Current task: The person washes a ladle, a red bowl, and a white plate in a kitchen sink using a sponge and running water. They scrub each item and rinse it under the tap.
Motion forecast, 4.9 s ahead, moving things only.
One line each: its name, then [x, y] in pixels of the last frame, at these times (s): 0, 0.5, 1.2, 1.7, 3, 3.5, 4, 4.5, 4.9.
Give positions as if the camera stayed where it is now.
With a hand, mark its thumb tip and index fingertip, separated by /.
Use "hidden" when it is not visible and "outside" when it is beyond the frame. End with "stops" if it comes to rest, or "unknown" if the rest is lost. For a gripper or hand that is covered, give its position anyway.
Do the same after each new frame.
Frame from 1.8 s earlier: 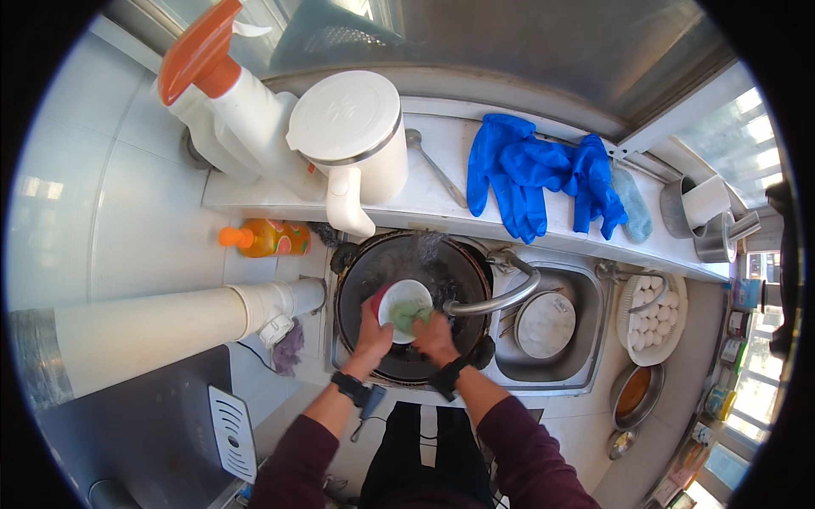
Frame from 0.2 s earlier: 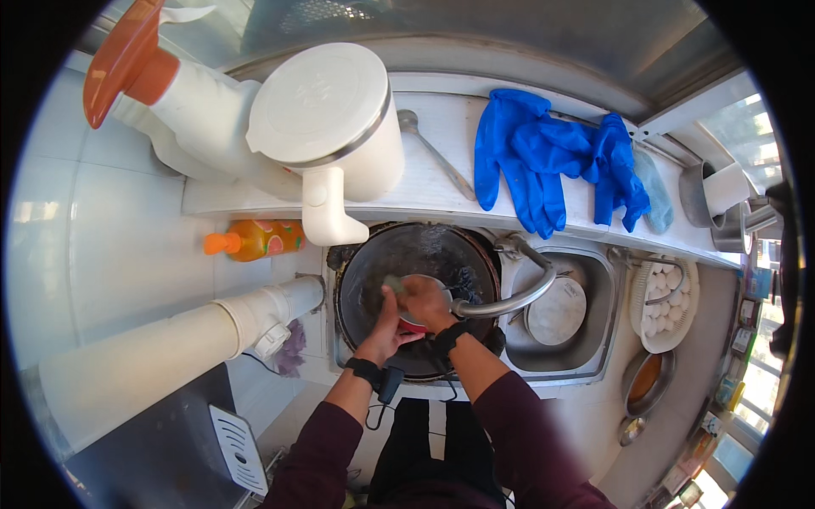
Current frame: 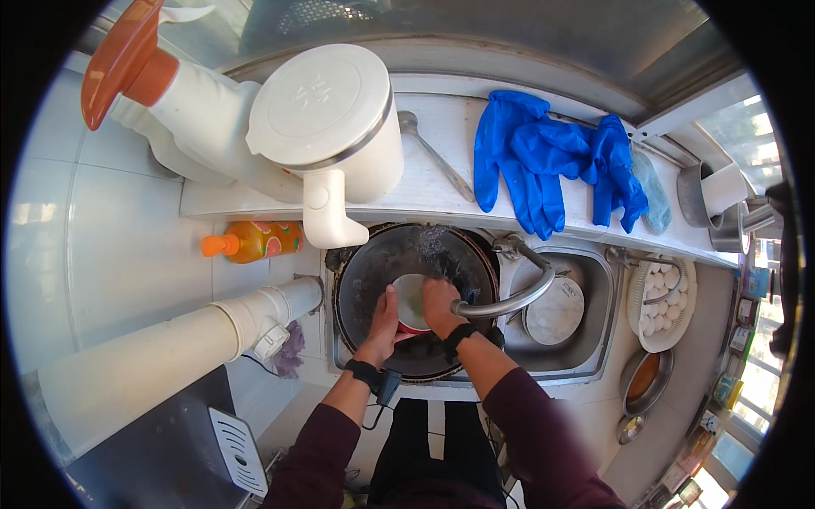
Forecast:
red bowl with white interior: [414, 304] [420, 309] [421, 303] [421, 304] [410, 305] [414, 317] [407, 315] [402, 300] [421, 325]
green sponge cloth: [419, 307] [420, 304] [405, 313] [406, 307] [413, 319] [444, 299] [442, 294] [422, 305] [416, 303]
left hand: [388, 287]/[398, 290] [397, 290]/[401, 293] [382, 288]/[410, 296] [391, 286]/[406, 294] [388, 289]/[392, 290] [403, 314]/[390, 299] [414, 323]/[412, 320] [409, 311]/[413, 301] [431, 346]/[433, 341]
right hand: [419, 297]/[424, 296] [417, 295]/[423, 297] [402, 313]/[404, 304] [410, 306]/[411, 300] [414, 317]/[414, 306] [431, 307]/[439, 300] [450, 282]/[451, 285] [417, 322]/[418, 311] [417, 292]/[407, 284]

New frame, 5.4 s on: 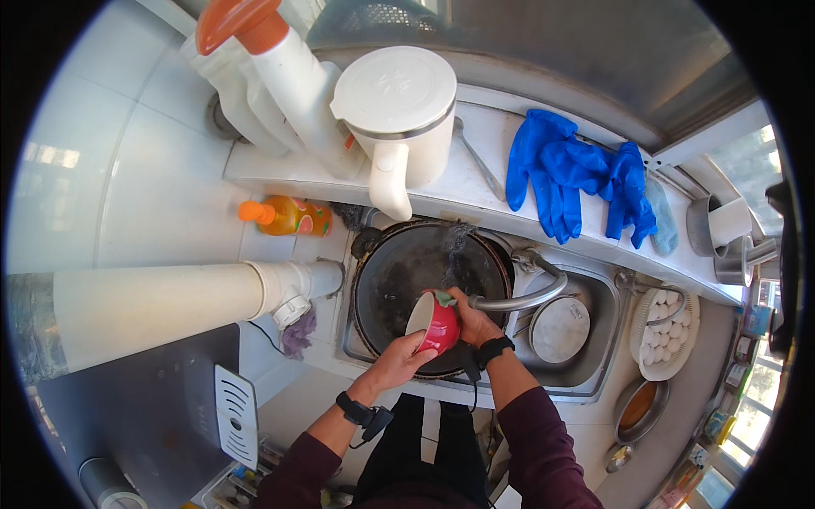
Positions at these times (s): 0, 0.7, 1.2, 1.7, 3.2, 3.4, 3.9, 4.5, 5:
red bowl with white interior: [433, 323] [410, 310] [415, 303] [418, 318] [425, 313] [427, 320] [410, 314] [410, 309] [419, 312]
green sponge cloth: [444, 299] [438, 292] [418, 308] [419, 301] [439, 293] [448, 300] [440, 309] [454, 296] [428, 292]
left hand: [434, 353]/[438, 342] [415, 314]/[416, 300] [429, 329]/[434, 314] [429, 344]/[433, 331] [425, 321]/[433, 313] [423, 323]/[433, 316] [403, 314]/[417, 307] [414, 317]/[419, 310] [427, 328]/[432, 321]
right hand: [443, 292]/[424, 294] [448, 284]/[442, 283] [426, 307]/[425, 290] [423, 313]/[414, 305] [440, 286]/[428, 281] [448, 292]/[434, 288] [439, 309]/[432, 292] [453, 287]/[455, 276] [434, 287]/[427, 282]

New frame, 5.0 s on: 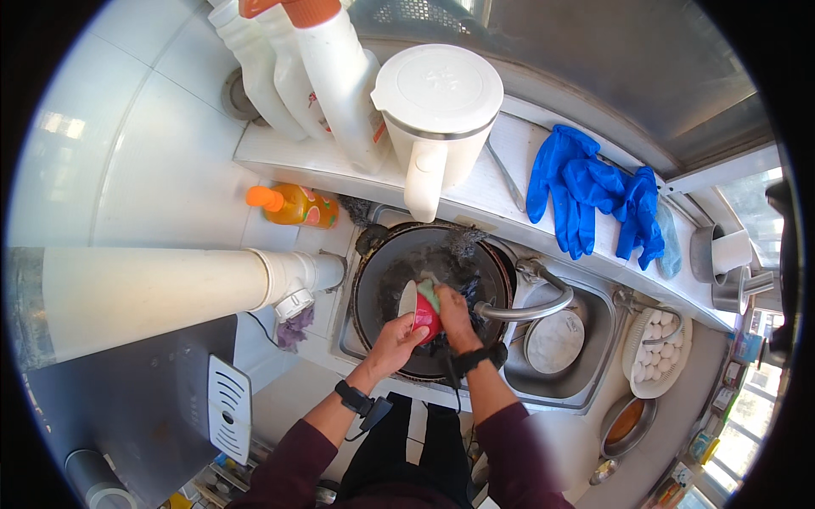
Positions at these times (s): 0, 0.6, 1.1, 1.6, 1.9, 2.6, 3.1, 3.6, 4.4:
red bowl with white interior: [419, 313] [428, 332] [430, 330] [421, 326] [428, 328] [425, 318] [423, 326] [416, 314] [431, 334]
green sponge cloth: [429, 294] [429, 301] [423, 297] [419, 337] [450, 325] [454, 314] [455, 317] [453, 307] [422, 302]
left hand: [426, 330]/[431, 324] [429, 351]/[431, 348] [432, 338]/[433, 341] [405, 318]/[425, 316] [399, 325]/[420, 320] [418, 316]/[429, 309] [406, 318]/[422, 315] [407, 319]/[417, 318] [432, 343]/[440, 340]
right hand: [436, 290]/[429, 284] [432, 293]/[421, 293] [418, 301]/[419, 298] [414, 351]/[420, 323] [464, 316]/[459, 305] [458, 313]/[451, 302] [455, 313]/[444, 297] [452, 313]/[455, 295] [424, 293]/[420, 300]

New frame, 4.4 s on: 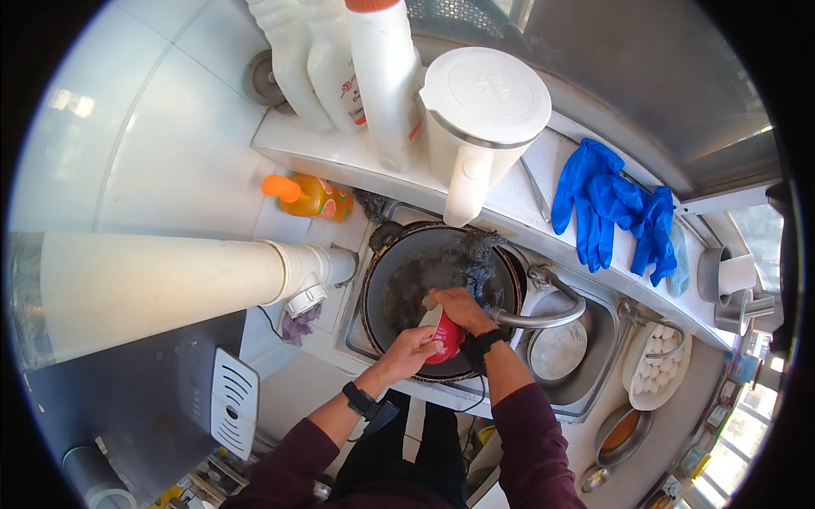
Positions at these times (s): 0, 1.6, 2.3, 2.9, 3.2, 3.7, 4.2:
red bowl with white interior: [439, 335] [435, 316] [430, 320] [451, 307] [443, 299] [416, 300] [498, 392]
green sponge cloth: [430, 302] [462, 314] [457, 299] [461, 279] stops
left hand: [440, 344]/[447, 341] [425, 316]/[434, 316] [422, 327]/[425, 330] [440, 343]/[446, 333] [418, 344]/[421, 334] [371, 338]/[371, 317] [440, 345]/[442, 324]
right hand: [433, 293]/[429, 300] [463, 316]/[457, 304] [453, 295]/[468, 268] [470, 319]/[482, 297] [468, 312]/[475, 285] [413, 320]/[398, 320] [505, 409]/[515, 396]

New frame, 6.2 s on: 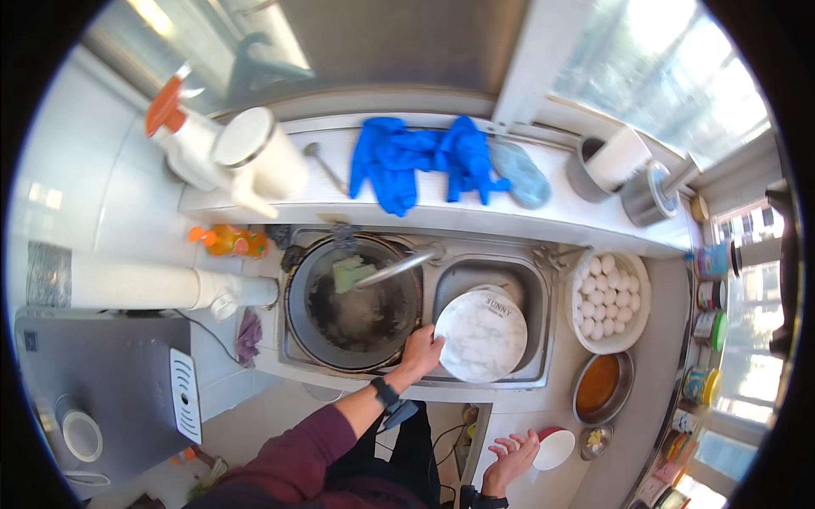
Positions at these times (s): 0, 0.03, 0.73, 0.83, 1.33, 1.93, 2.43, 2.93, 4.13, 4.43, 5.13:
green sponge cloth: [352, 274] [352, 274] [352, 274] [340, 276] [369, 313] [347, 295] [372, 314] [331, 320] [368, 316] [327, 302] [326, 299]
white marbled plate with lettering: [480, 336] [472, 339] [295, 324] [293, 321] [341, 309] [364, 313] [356, 317] [359, 307] [352, 322] stops
left hand: [442, 338]/[438, 340] [434, 343]/[430, 346] [277, 349]/[275, 337] [277, 345]/[273, 331] [319, 323]/[318, 314] [342, 317]/[347, 308] [325, 311]/[332, 309] [321, 299]/[340, 308] [321, 307]/[333, 309] [322, 305]/[341, 311] [319, 302]/[340, 311]
right hand: [531, 440]/[527, 434] [530, 432]/[527, 424] [365, 313]/[357, 280] [362, 310]/[355, 283] [388, 317]/[392, 316] [354, 302]/[358, 301] [387, 325]/[387, 322] [341, 327]/[338, 325] [382, 323]/[383, 321] [338, 314]/[339, 308] [339, 306]/[337, 307]

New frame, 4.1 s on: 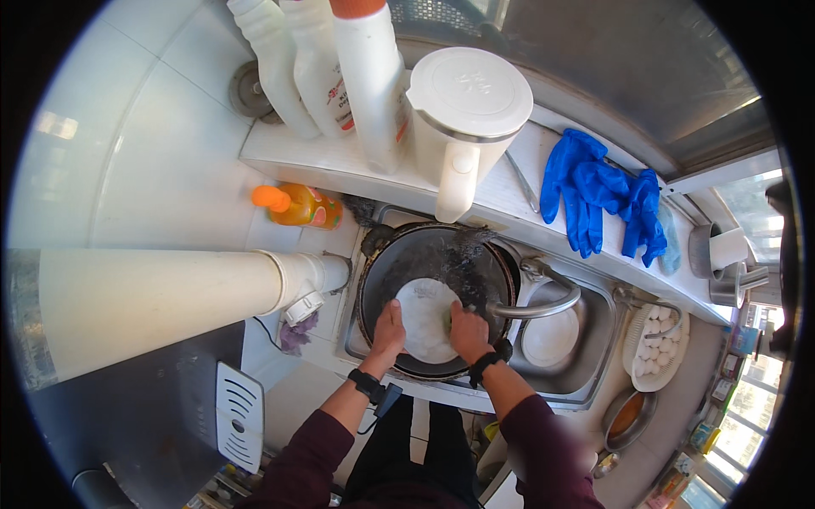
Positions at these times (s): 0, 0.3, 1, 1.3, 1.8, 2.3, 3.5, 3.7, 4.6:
green sponge cloth: [453, 321] [412, 300] [411, 296] [431, 327] [407, 313] [458, 294] [453, 287] hidden hidden
white marbled plate with lettering: [427, 321] [435, 323] [432, 318] [420, 309] [429, 313] [430, 319] [431, 299] [423, 318] [424, 308]
left hand: [395, 299]/[400, 299] [397, 297]/[410, 303] [395, 294]/[408, 302] [381, 287]/[393, 294] [389, 288]/[406, 301] [398, 306]/[392, 300] [433, 320]/[422, 295] [430, 327]/[421, 301] [413, 286]/[412, 284]
right hand: [453, 323]/[453, 321] [409, 307]/[408, 300] [411, 298]/[406, 298] [431, 336]/[431, 335] [404, 316]/[403, 320] [454, 308]/[460, 300] [443, 297]/[442, 308] [434, 283]/[432, 283] [466, 293]/[452, 300]

